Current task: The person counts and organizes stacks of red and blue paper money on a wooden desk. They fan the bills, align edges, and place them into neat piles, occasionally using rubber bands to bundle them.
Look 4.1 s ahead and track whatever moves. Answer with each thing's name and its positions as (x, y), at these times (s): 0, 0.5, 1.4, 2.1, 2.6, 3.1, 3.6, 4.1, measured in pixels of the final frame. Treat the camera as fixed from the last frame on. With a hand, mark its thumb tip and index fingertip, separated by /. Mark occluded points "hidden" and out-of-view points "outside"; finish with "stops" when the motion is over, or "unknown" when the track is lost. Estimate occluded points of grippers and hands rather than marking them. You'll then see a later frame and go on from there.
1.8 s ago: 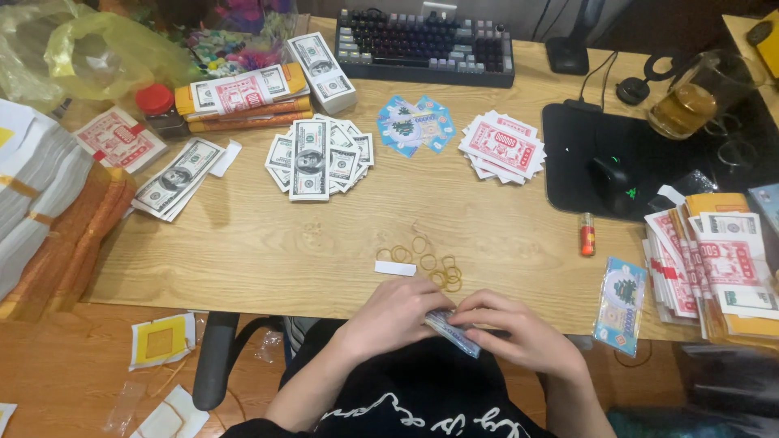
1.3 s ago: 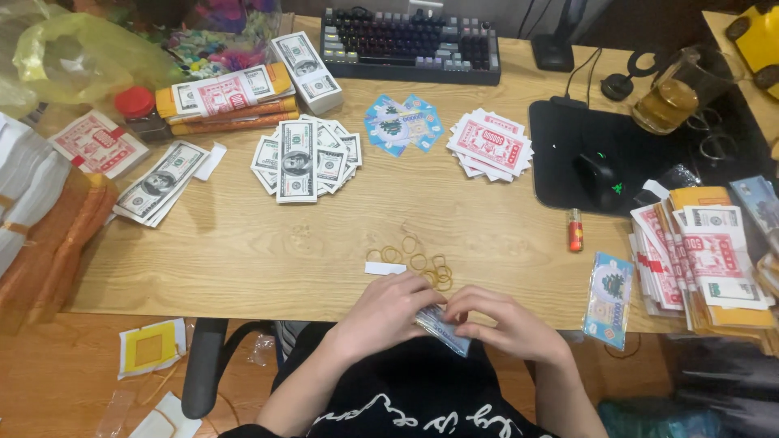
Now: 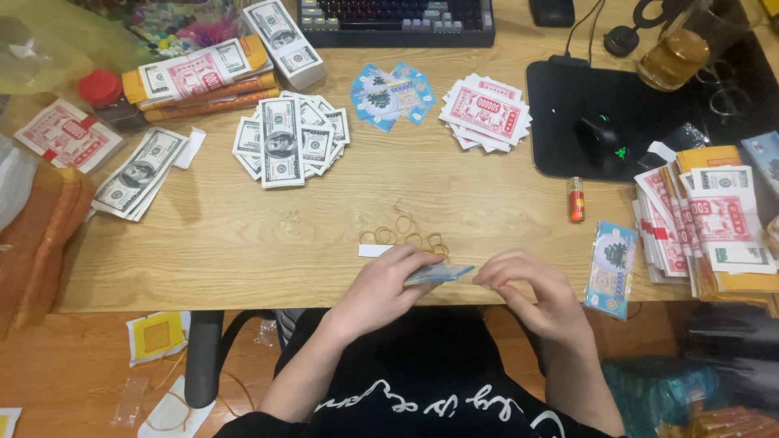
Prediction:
stack of blue paper money: (433, 275) (437, 288) (440, 288) (442, 287) (470, 289) (600, 244) (577, 238) (484, 263)
clear plastic wrapper: (438, 275) (442, 288) (442, 288) (444, 286) (439, 290) (332, 315) (240, 336) hidden
left hand: (435, 287)/(442, 262) (438, 300)/(444, 276) (446, 301)/(452, 277) (446, 299)/(458, 277) (445, 301)/(455, 279) (386, 246)/(408, 235) (219, 346)/(220, 351) (308, 299)/(320, 270)
right hand: (495, 286)/(488, 289) (483, 303)/(464, 304) (472, 283)/(470, 280) (476, 284)/(471, 282) (506, 285)/(502, 276) (654, 248)/(657, 227) (619, 240)/(626, 231) (529, 252)/(523, 239)

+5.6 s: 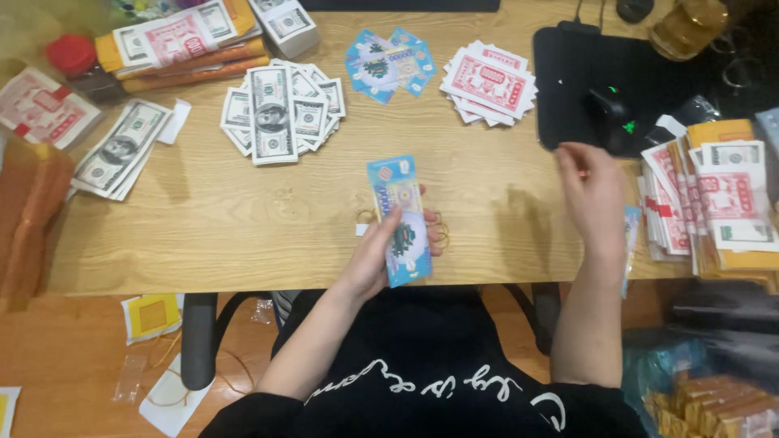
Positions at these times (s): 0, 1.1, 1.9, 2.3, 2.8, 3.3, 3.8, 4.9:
stack of blue paper money: (399, 220) (383, 220) (378, 219) (374, 218) (378, 229) (379, 227) (386, 229) (390, 205)
red lighter: hidden hidden (388, 228) (386, 229) (375, 245) (376, 253) (380, 247) (426, 204)
left hand: (401, 208)/(423, 196) (371, 206)/(408, 183) (353, 202)/(392, 170) (355, 198)/(397, 169) (355, 207)/(397, 178) (351, 213)/(418, 187) (351, 215)/(410, 197) (394, 207)/(399, 202)
right hand: (556, 160)/(556, 152) (417, 238)/(395, 226) (387, 239)/(392, 221) (382, 234)/(390, 210) (392, 245)/(381, 240) (387, 248)/(382, 240) (394, 243)/(393, 236) (426, 210)/(425, 190)

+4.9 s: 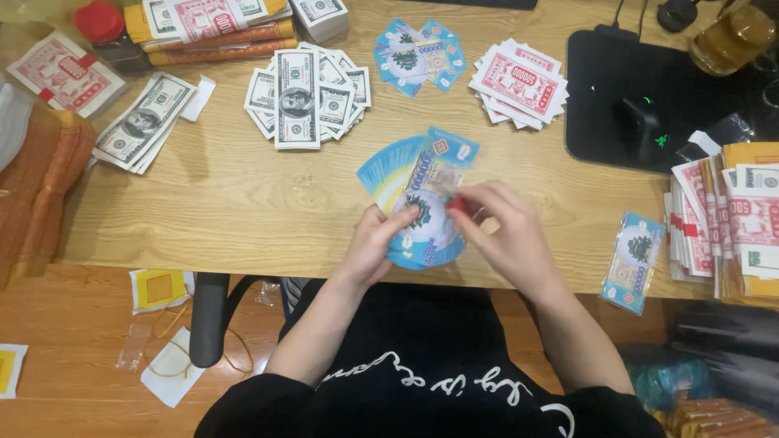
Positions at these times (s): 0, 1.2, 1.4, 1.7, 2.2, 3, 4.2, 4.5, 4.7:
stack of blue paper money: (419, 202) (427, 216) (413, 206) (400, 208) (409, 214) (398, 206) (408, 213) (407, 209) (413, 213)
red lighter: (456, 204) (594, 186) stops
small batch of blue bills: hidden (474, 219) (514, 221) (467, 235) (483, 224) (473, 222) (479, 220) (485, 211) (487, 215)
left hand: (424, 204)/(428, 199) (438, 213)/(438, 202) (427, 210)/(419, 194) (437, 219)/(424, 193) (445, 225)/(431, 199) (430, 208)/(418, 192) (442, 220)/(431, 199) (449, 221)/(434, 200) (455, 226)/(440, 206)
right hand: (454, 210)/(456, 190) (475, 201)/(478, 201) (500, 212)/(506, 208) (457, 228)/(466, 209) (480, 211)/(488, 204) (475, 221)/(478, 210) (473, 210)/(478, 200) (476, 207)/(484, 195) (474, 215)/(488, 190)

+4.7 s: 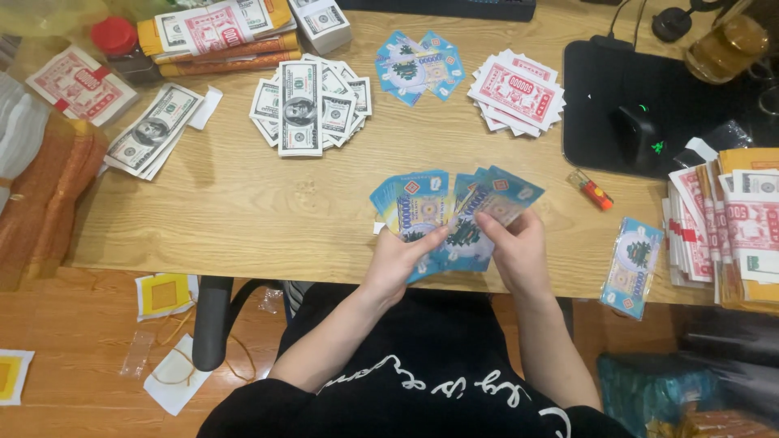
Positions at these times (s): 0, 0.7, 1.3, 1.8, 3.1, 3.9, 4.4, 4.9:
stack of blue paper money: (411, 217) (430, 213) (426, 211) (429, 214) (402, 204) (396, 208) (406, 209) (391, 208)
small batch of blue bills: (484, 218) (505, 225) (519, 217) (505, 213) (419, 62) (417, 69) stops
small batch of blue bills: hidden hidden hidden hidden hidden hidden (501, 179) (451, 234)
left hand: (452, 228)/(438, 209) (453, 220)/(450, 213) (449, 217)/(450, 210) (445, 210)/(440, 211) (419, 203)/(422, 189) (421, 206)/(414, 194) (423, 205)/(422, 200) (433, 222)/(415, 194)
right hand: (472, 218)/(486, 194) (503, 228)/(508, 168) (502, 225)/(513, 179) (498, 211)/(480, 191) (432, 54)/(439, 39) (396, 232)/(396, 174) (499, 174)/(494, 171) (442, 227)/(453, 211)

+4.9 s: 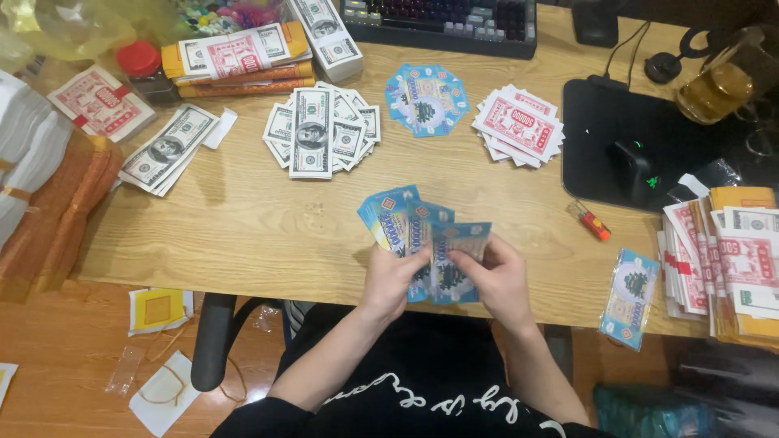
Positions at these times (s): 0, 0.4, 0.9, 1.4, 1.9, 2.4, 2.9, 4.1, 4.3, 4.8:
stack of blue paper money: (399, 232) (405, 237) (402, 235) (405, 238) (411, 239) (412, 239) (431, 240) (396, 225) (363, 210) (357, 208)
small batch of blue bills: (458, 260) (503, 234) (464, 255) (481, 246) (466, 252) (479, 260) (508, 236) (477, 209) (443, 195) (441, 87)
left hand: (440, 248)/(423, 220) (435, 236)/(433, 230) (440, 247)/(427, 230) (437, 240)/(433, 226) (445, 242)/(438, 226) (442, 243)/(437, 232) (453, 238)/(454, 232) (434, 226)/(418, 213) (398, 215)/(381, 205) (370, 200)/(373, 187)
right hand: (449, 253)/(459, 238) (498, 222)/(507, 216) (452, 260)/(465, 234) (480, 231)/(484, 228) (468, 238)/(467, 227) (478, 248)/(473, 230) (488, 242)/(489, 217) (484, 208)/(489, 188) (481, 195)/(484, 184) (471, 106)/(479, 113)

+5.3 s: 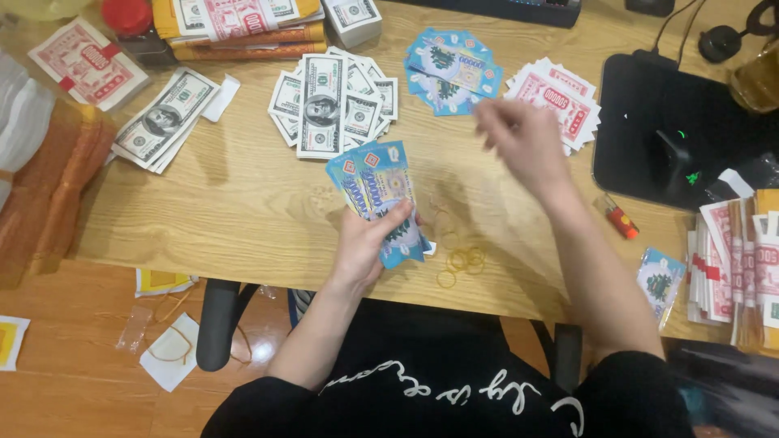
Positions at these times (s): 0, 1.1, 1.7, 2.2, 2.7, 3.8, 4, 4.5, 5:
stack of blue paper money: (380, 201) (417, 240) (422, 242) (428, 246) (421, 244) (450, 270) (451, 270) (454, 271) (403, 233)
small batch of blue bills: hidden (508, 259) (459, 274) (515, 256) (481, 253) (539, 267) (551, 272) (565, 268) (483, 201)
left hand: (410, 206)/(402, 193) (437, 225)/(445, 211) (468, 257)/(456, 235) (457, 237)/(447, 238) (444, 233)/(445, 225) (471, 259)/(469, 244) (473, 258)/(472, 246) (476, 266)/(472, 248) (437, 224)/(423, 207)
right hand: (478, 122)/(473, 119) (517, 230)/(517, 223) (456, 255)/(469, 238) (520, 235)/(542, 219) (485, 238)/(489, 228) (519, 274)/(517, 236) (517, 277)/(515, 243) (533, 261)/(526, 238) (522, 193)/(527, 178)

